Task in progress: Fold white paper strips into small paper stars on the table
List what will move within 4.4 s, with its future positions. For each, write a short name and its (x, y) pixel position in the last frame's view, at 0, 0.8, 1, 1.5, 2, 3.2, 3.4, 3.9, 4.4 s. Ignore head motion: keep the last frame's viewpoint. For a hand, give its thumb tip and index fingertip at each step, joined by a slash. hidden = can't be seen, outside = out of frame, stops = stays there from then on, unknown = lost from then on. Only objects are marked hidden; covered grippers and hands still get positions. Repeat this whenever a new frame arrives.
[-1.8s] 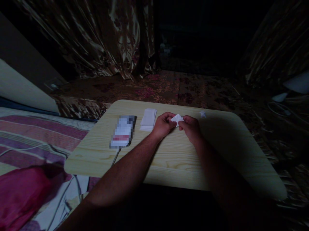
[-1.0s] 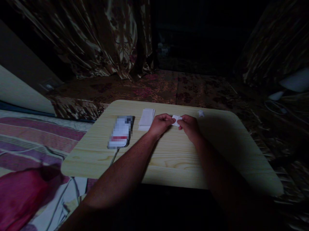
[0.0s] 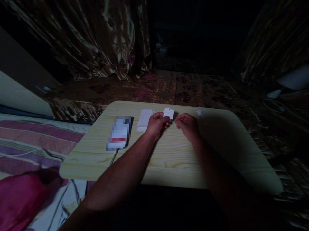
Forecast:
folded white paper star: (168, 114) (171, 115) (170, 117) (171, 121) (171, 121) (171, 125) (172, 126) (173, 132) (174, 134)
left hand: (171, 118)/(167, 118) (175, 121)/(170, 118) (175, 122)/(171, 117) (174, 120)/(172, 118) (174, 121)/(171, 119) (174, 124)/(173, 123) (174, 124)/(173, 124) (176, 128)/(174, 129) (175, 130)/(176, 132)
right hand: (177, 120)/(177, 120) (175, 121)/(178, 119) (175, 121)/(175, 118) (175, 123)/(174, 121) (175, 124)/(174, 118) (176, 126)/(175, 124) (176, 125)/(175, 124) (176, 128)/(176, 128) (178, 130)/(178, 130)

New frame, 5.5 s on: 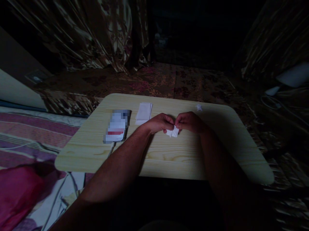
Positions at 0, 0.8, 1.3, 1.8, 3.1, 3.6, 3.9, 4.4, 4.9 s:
folded white paper star: (173, 131) (174, 131) (175, 130) (175, 129) (177, 123) stops
left hand: (173, 129)/(175, 129) (173, 129)/(174, 129) (175, 128)/(174, 128) (176, 127)/(175, 128) (178, 121)/(174, 123) stops
right hand: (176, 127)/(177, 126) (176, 126)/(176, 125) (176, 125)/(177, 124) (176, 124)/(177, 123) (178, 118)/(177, 117) stops

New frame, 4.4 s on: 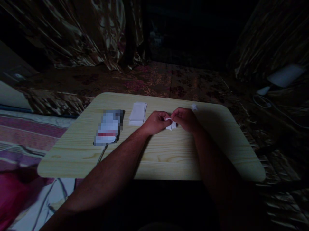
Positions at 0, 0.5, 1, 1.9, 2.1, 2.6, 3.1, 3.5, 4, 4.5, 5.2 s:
folded white paper star: (172, 124) (171, 124) (171, 125) (169, 118) (169, 118) (169, 119) (168, 119) (169, 120) (169, 120) (172, 116) (172, 116)
left hand: (172, 122)/(169, 124) (173, 123)/(169, 124) (172, 123)/(169, 124) (171, 116)/(168, 117) (172, 118)/(168, 117) (171, 117)/(166, 118) (171, 117)/(166, 118) (170, 116)/(168, 118) stops

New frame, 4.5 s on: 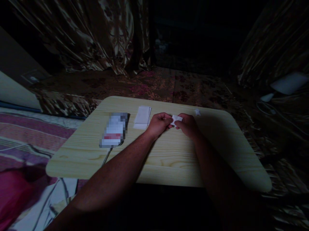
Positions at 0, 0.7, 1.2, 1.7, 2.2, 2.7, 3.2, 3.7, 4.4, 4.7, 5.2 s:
left hand: (175, 119)/(171, 120) (174, 120)/(172, 121) (174, 120)/(171, 121) (174, 119)/(171, 121) (173, 120)/(170, 121) (174, 119)/(170, 121) (173, 119)/(170, 121) (174, 121)/(172, 122) (174, 112)/(172, 113) stops
right hand: (176, 123)/(175, 122) (177, 122)/(177, 122) (177, 122)/(176, 122) (177, 122)/(176, 122) (175, 122)/(174, 122) (174, 121)/(174, 121) (174, 120)/(174, 121) (174, 121)/(174, 122) (174, 114)/(173, 115) stops

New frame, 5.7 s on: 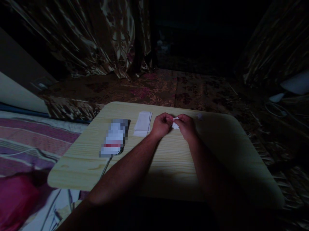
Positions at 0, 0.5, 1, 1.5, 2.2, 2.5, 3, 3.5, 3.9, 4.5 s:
folded white paper star: (176, 123) (175, 124) (175, 125) (176, 124) (174, 122) (175, 122) (174, 121) (172, 119) (170, 117) (169, 116)

